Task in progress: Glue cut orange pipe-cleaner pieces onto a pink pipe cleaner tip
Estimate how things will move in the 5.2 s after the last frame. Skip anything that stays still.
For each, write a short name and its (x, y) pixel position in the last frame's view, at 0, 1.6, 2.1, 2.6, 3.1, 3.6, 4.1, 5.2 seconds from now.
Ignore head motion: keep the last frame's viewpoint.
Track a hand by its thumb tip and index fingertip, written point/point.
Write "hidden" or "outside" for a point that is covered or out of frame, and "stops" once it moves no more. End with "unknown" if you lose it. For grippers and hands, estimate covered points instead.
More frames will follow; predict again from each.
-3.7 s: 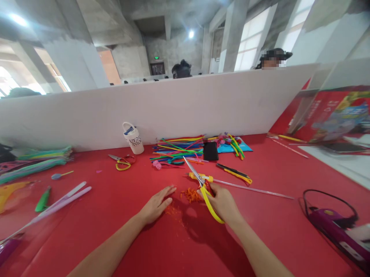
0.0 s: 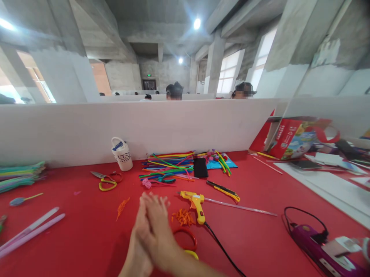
pink pipe cleaner: hidden hidden hidden hidden (165, 151) (186, 136) (202, 186) (207, 226)
left hand: (145, 213)/(154, 193) (166, 229)/(170, 232) (167, 229)/(172, 230) (168, 228)/(174, 229) (167, 226)/(173, 228) (159, 217)/(161, 208) (168, 224)/(167, 229) (167, 222)/(164, 221)
right hand: (138, 219)/(137, 202) (165, 172)/(164, 168) (163, 172)/(163, 168) unknown

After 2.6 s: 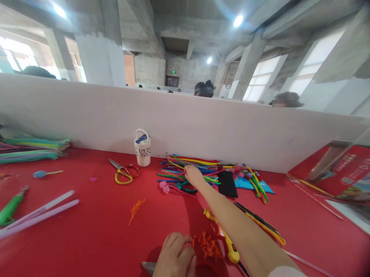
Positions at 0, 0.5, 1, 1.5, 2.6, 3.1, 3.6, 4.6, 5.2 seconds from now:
pink pipe cleaner: hidden (190, 153) (241, 145) (248, 216) (252, 276) outside (194, 249) (195, 249) outside
left hand: (189, 252)/(196, 257) (189, 251)/(196, 256) (181, 238)/(183, 225) (195, 254)/(192, 259) (195, 251)/(189, 247) (193, 250)/(187, 247) (196, 252)/(192, 251) (196, 256)/(192, 251) (195, 263)/(199, 275)

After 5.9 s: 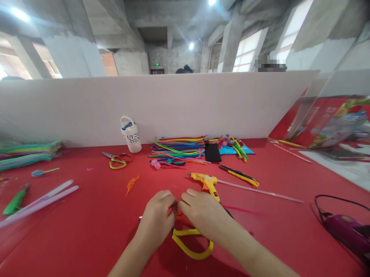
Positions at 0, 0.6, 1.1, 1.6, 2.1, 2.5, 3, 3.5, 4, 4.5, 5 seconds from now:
pink pipe cleaner: (177, 203) (226, 208) (182, 202) (225, 208) (227, 221) (182, 200) (231, 215) (227, 218) (180, 197) (181, 202) (176, 196)
left hand: (172, 206)/(175, 214) (174, 195)/(172, 200) (180, 203)/(180, 205) (173, 201)/(176, 208) (175, 196)/(173, 200) (179, 203)/(181, 206) (174, 202)/(179, 209) (174, 196)/(175, 200) (176, 197)/(175, 201) (174, 210)/(179, 215) (171, 196)/(173, 200)
right hand: (186, 207)/(185, 214) (183, 204)/(181, 209) (182, 195)/(182, 201) (183, 204)/(182, 211) (181, 205)/(179, 209) (184, 192)/(184, 200) (184, 202)/(184, 209) (182, 206)/(179, 210) (181, 194)/(181, 204) (186, 203)/(186, 210) (184, 205)/(178, 208)

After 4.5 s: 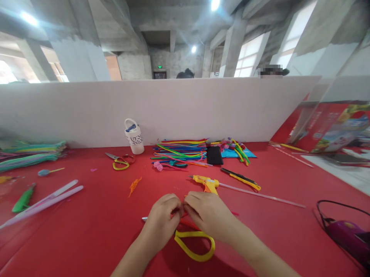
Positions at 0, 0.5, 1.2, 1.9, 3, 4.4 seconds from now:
pink pipe cleaner: (183, 204) (178, 198) (195, 180) (199, 204) (196, 191) (176, 214)
left hand: (176, 212)/(181, 217) (174, 198)/(175, 202) (179, 201)/(174, 204) (172, 203)/(172, 204) (178, 198)/(174, 196) (176, 199)/(175, 196)
right hand: (188, 205)/(188, 212) (185, 208)/(179, 210) (185, 197)/(180, 200) (181, 205)/(176, 208) (198, 181)/(194, 179) (185, 209)/(190, 222)

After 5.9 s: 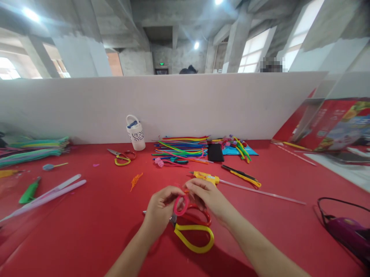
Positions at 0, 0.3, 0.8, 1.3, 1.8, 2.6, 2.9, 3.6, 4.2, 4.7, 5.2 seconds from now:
pink pipe cleaner: (181, 205) (181, 205) (182, 196) (185, 201) (182, 194) (179, 191) (179, 190) (169, 208) (179, 220) (185, 201) (188, 205)
left hand: (182, 200)/(186, 197) (187, 202)/(184, 201) (181, 198)/(178, 196) (189, 206)/(186, 203) (185, 198)/(185, 193) (182, 194)/(182, 203) (182, 194)/(181, 202) (164, 182)/(162, 186) (189, 196)/(186, 202) (188, 203)/(186, 209) (189, 205)/(189, 216)
right hand: (184, 186)/(187, 195) (191, 184)/(199, 194) (201, 179)/(197, 172) (193, 206)/(192, 213) (189, 203)/(188, 208) (183, 207)/(181, 214) (183, 206)/(182, 213) (171, 228)/(167, 207) (186, 192)/(184, 193) (189, 199)/(189, 202) (189, 199)/(191, 203)

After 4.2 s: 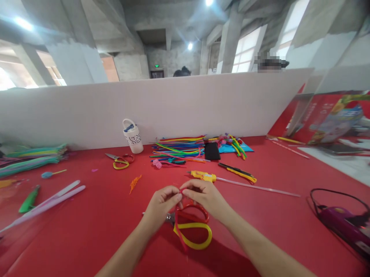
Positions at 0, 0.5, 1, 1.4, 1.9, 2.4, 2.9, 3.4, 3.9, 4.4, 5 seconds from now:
pink pipe cleaner: (177, 219) (183, 200) (185, 203) (185, 203) (184, 205) (184, 203) (184, 209) (184, 211) (184, 212) (184, 212) (182, 204)
left hand: (185, 195)/(183, 201) (185, 201)/(184, 207) (186, 203)/(187, 215) (182, 204)/(182, 216) (182, 207)/(179, 218) (182, 207)/(180, 219) (184, 212)/(184, 224) (183, 213)/(182, 224) (183, 214)/(182, 226) (182, 212)/(181, 223) (181, 207)/(183, 213)
right hand: (183, 191)/(181, 192) (186, 198)/(187, 200) (186, 198)/(188, 201) (190, 201)/(188, 207) (191, 204)/(189, 209) (188, 201)/(187, 208) (186, 204)/(187, 207) (186, 206)/(188, 208) (185, 206)/(187, 209) (185, 206)/(187, 208) (190, 202)/(186, 205)

